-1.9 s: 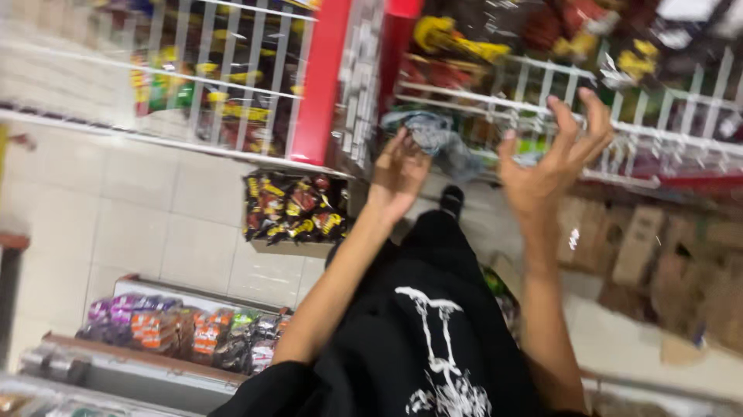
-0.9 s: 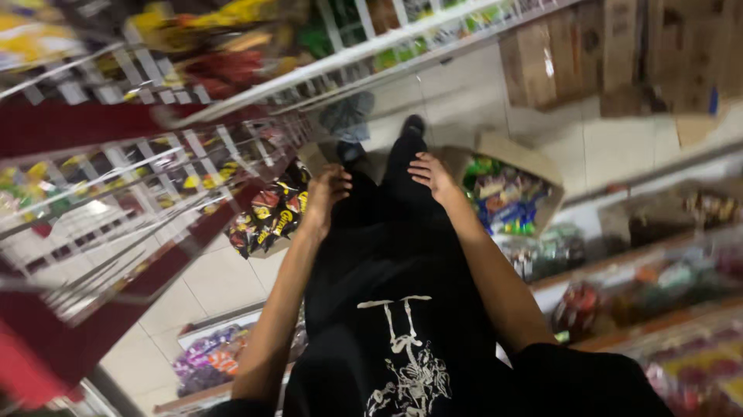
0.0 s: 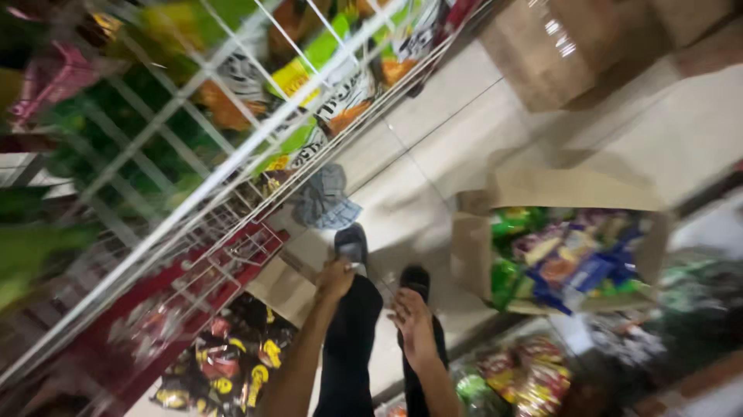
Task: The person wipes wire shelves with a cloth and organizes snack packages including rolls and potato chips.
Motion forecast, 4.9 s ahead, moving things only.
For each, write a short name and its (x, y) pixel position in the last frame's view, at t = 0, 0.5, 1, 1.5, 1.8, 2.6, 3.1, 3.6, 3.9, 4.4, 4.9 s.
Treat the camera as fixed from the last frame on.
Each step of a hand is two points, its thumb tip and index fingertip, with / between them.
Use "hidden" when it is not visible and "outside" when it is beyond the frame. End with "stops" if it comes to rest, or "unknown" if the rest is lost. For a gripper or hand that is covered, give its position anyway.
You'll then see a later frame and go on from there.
blue checked cloth: (325, 198) (286, 160) (418, 304) (352, 199) (284, 180) (244, 232) (238, 250) (274, 220) (281, 199) (292, 165) (303, 131)
left hand: (355, 267)/(350, 265) (293, 181)/(285, 174) (341, 380)/(339, 352) (207, 411)/(195, 392) (149, 373)/(138, 350) (110, 356)/(109, 331) (108, 342)/(111, 321) (123, 333)/(116, 306) (167, 284)/(137, 283) (147, 224)/(98, 214) (234, 269)/(179, 258)
right hand: (413, 294)/(401, 286) (339, 334)/(329, 332) (392, 355)/(365, 341) (250, 293)/(271, 259) (200, 250)/(199, 235) (164, 289)/(184, 278) (101, 313)/(114, 304) (152, 274)/(168, 239) (166, 172)/(163, 139) (185, 177)/(178, 155) (212, 164)/(180, 149)

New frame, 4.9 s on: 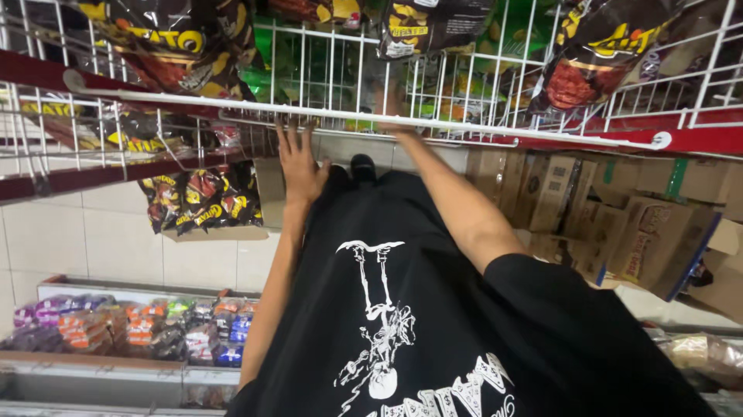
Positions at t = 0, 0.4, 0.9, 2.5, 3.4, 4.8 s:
blue checked cloth: (377, 102) (301, 101) (241, 121) (330, 153) (455, 176) outside
left hand: (330, 162)/(312, 128) (328, 162)/(285, 120) (238, 166)/(238, 148) (314, 153)/(331, 150) (431, 183)/(433, 172) (24, 297)/(29, 270)
right hand: (376, 96)/(372, 73) (322, 113)/(314, 92) (254, 145)/(248, 122) (466, 158)/(453, 151) (474, 154)/(457, 146) outside

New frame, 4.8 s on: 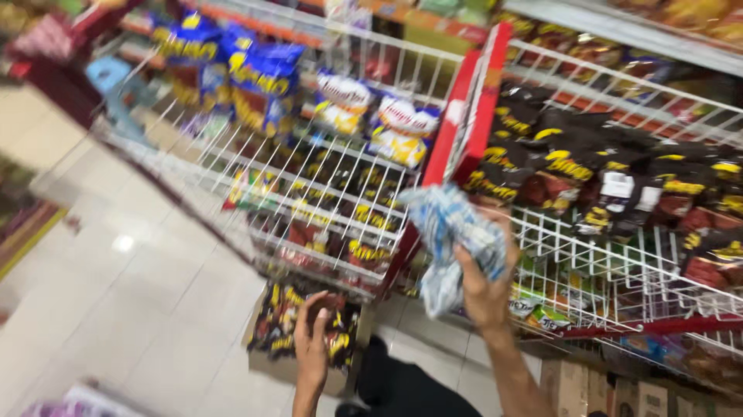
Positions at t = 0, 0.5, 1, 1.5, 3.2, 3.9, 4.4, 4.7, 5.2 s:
blue checked cloth: (453, 241) (454, 64) (411, 158) (433, 119) (436, 238) (461, 237) (433, 224) stops
left hand: (323, 312)/(325, 297) (378, 190)/(381, 173) (358, 185)/(360, 173) (356, 198)/(359, 193) (355, 182)/(332, 187) (345, 180)/(344, 170) (351, 181)/(342, 174) (344, 183)/(339, 178) (345, 203)/(335, 201)
right hand: (453, 248)/(465, 219) (462, 86)/(468, 77) (379, 185)/(405, 145) (421, 132)/(446, 104) (446, 236)/(492, 263) (452, 246)/(490, 240) (434, 230)/(456, 220) (430, 236)/(450, 228) (429, 233)/(450, 223)

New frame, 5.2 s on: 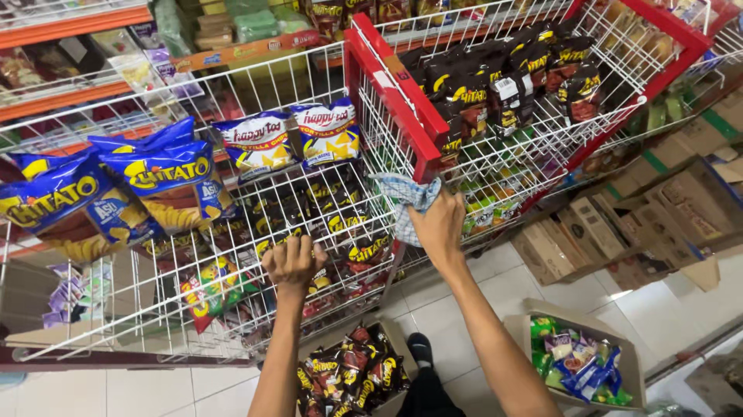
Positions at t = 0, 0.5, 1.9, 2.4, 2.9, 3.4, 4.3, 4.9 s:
blue checked cloth: (406, 202) (407, 199) (304, 317) (307, 330) (512, 181) (491, 187) (467, 177) (458, 180)
left hand: (315, 240)/(303, 247) (314, 239)/(302, 247) (307, 278)/(289, 280) (311, 263)/(272, 268) (388, 224)/(348, 203) (395, 211)/(367, 214) (376, 221)/(348, 228) (388, 225)/(357, 232)
right hand: (409, 206)/(419, 185) (408, 204)/(421, 185) (319, 292)/(307, 297) (307, 289)/(301, 299) (477, 182)/(494, 161) (460, 198)/(477, 173) (450, 199)/(466, 171) (438, 192)/(456, 176)

